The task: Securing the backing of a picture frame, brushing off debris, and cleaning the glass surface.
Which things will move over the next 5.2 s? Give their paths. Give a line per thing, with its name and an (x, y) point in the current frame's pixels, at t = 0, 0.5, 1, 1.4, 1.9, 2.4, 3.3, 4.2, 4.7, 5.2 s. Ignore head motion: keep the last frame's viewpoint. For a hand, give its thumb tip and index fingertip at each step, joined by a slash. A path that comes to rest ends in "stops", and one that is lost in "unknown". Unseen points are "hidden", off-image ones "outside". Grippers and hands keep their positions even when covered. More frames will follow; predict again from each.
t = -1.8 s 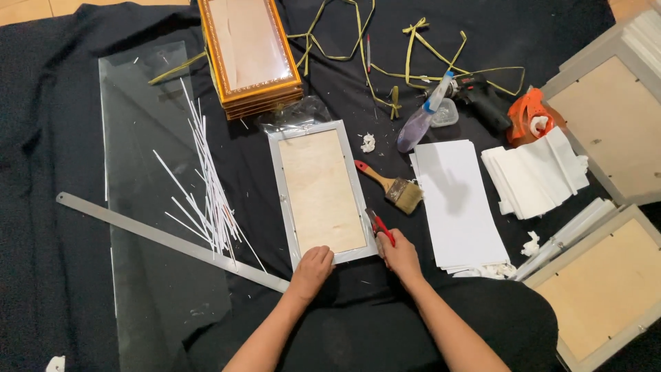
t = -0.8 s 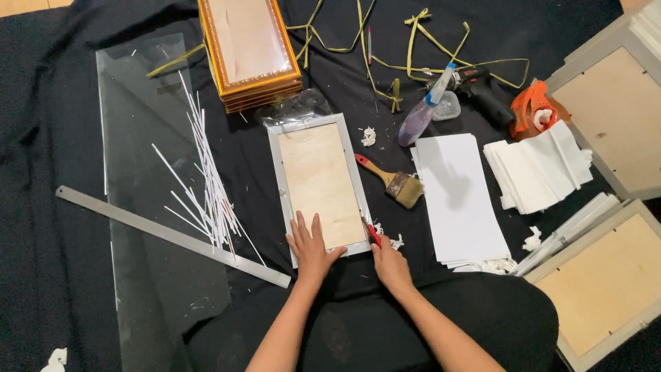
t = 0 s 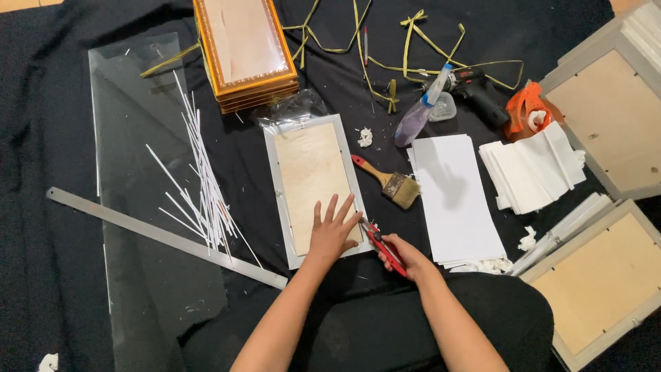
red utility knife: (383, 248) (393, 239) (392, 223) (388, 222) (388, 222) (375, 227) stops
plywood backing board: (317, 188) (317, 186) (311, 190) (294, 196) (234, 200) (237, 204) stops
paintbrush with red-tipped handle: (390, 183) (390, 183) (390, 183) (390, 183) (390, 183) (390, 182) (323, 214) (340, 211) (316, 216) (293, 186)
left hand: (356, 245)/(360, 214) (356, 245)/(360, 220) (350, 233)/(354, 229) (344, 247)/(359, 234) (268, 240)/(283, 225) (273, 267)/(279, 228) (268, 221)/(257, 205) (284, 217)/(269, 198) stops
right hand: (379, 233)/(378, 253) (393, 231)/(387, 243) (389, 230)/(392, 219) (388, 230)/(392, 220) (388, 229)/(392, 220) (391, 208)/(395, 201) (320, 205)/(334, 203) (340, 209)/(347, 207) (311, 215)/(321, 215) (288, 183)/(297, 181)

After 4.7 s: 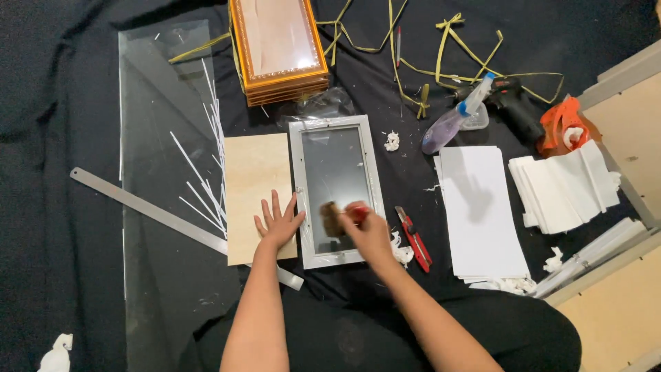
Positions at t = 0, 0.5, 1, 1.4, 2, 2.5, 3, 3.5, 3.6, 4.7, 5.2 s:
paintbrush with red-tipped handle: (341, 217) (319, 184) (338, 145) (340, 131) (367, 116) (347, 111) (324, 130) (326, 155) (354, 145) (330, 203) (334, 229)
right hand: (336, 216)/(345, 216) (314, 180)/(322, 179) (339, 139)/(349, 139) (338, 122)/(346, 119) (366, 106)/(375, 108) (343, 114)/(348, 109) (324, 117)/(334, 117) (325, 149)/(337, 149) (353, 143)/(360, 138) (323, 200)/(335, 200) (330, 227)/(338, 224)

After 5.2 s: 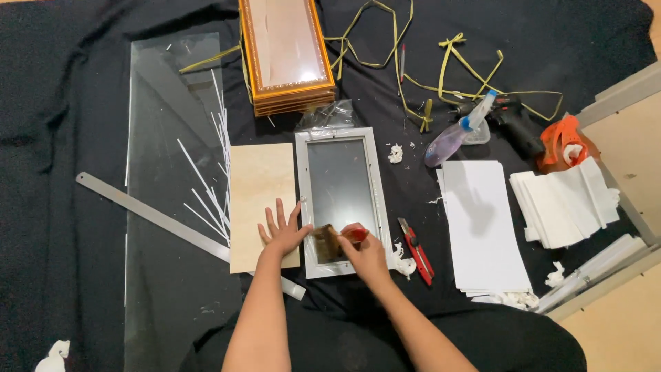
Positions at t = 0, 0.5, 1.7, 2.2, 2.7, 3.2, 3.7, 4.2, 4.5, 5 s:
paintbrush with red-tipped handle: (337, 240) (352, 246) (400, 254) (383, 243) (371, 235) (357, 225) (327, 163) (325, 153) (348, 140) (382, 149)
right hand: (334, 238)/(341, 235) (346, 242)/(362, 244) (398, 245)/(409, 252) (376, 240)/(384, 241) (372, 236)/(377, 232) (356, 220)/(363, 217) (324, 153)/(333, 153) (324, 143)/(337, 142) (348, 136)/(359, 144) (369, 149)/(375, 150)

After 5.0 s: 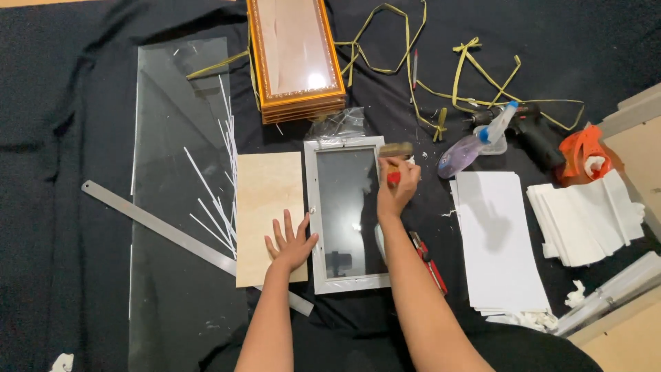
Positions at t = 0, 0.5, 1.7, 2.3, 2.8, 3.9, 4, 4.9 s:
paintbrush with red-tipped handle: (395, 161) (353, 180) (420, 206) stops
spray bottle of purple cleaner: (470, 147) (470, 147) (470, 147) (469, 175) (393, 278) (470, 221) (473, 215) (461, 201)
left hand: (318, 232)/(308, 216) (319, 233)/(309, 216) (320, 233)/(310, 216) (320, 229)/(307, 215) (323, 243)/(309, 218) (328, 245)/(308, 217) (328, 245)/(309, 218) (327, 236)/(308, 214)
right hand: (380, 161)/(387, 162) (349, 185)/(355, 180) (446, 215)/(439, 202) (482, 134)/(484, 136) (364, 233)/(377, 246) (474, 195)/(489, 187) (475, 189)/(492, 180) (584, 235)/(586, 234)

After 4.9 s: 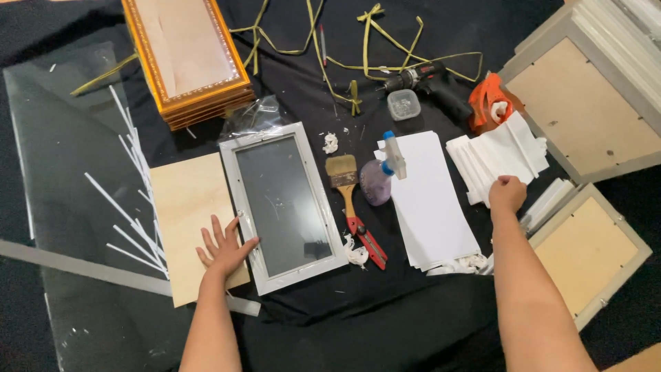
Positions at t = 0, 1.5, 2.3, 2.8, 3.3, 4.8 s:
white paper tissue: (503, 157) (535, 158) (272, 240) (278, 224) (272, 176) (273, 173)
left hand: (258, 236)/(237, 218) (256, 238)/(232, 221) (251, 238)/(233, 217) (259, 237)/(238, 216) (257, 234)/(238, 214) (246, 228)/(238, 215)
right hand: (500, 181)/(501, 179) (556, 161)/(583, 159) (295, 222)/(297, 213) (273, 243)/(263, 228) (285, 179)/(276, 176) (269, 180)/(264, 177)

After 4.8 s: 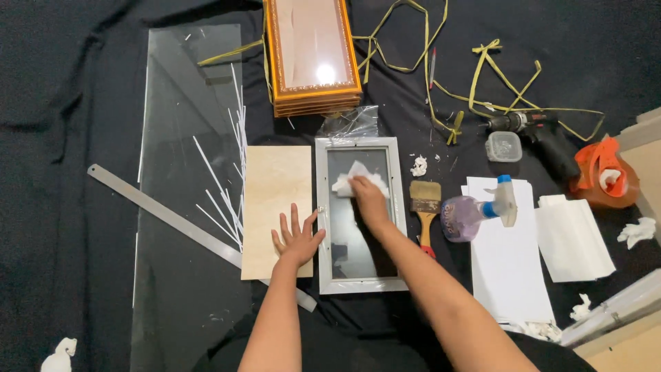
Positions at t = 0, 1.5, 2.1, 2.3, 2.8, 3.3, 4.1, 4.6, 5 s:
white paper tissue: (358, 181) (347, 191) (373, 155) (365, 152) (379, 154) (341, 243) (341, 238) (344, 204) (353, 262)
left hand: (324, 228)/(316, 213) (325, 237)/(322, 193) stops
right hand: (352, 186)/(348, 182) (341, 202)/(335, 193) (378, 159)/(379, 158) (371, 154)/(371, 155) (383, 154)/(385, 154) (347, 249)/(334, 243) (345, 239)/(334, 236) (351, 207)/(341, 203) (355, 269)/(346, 268)

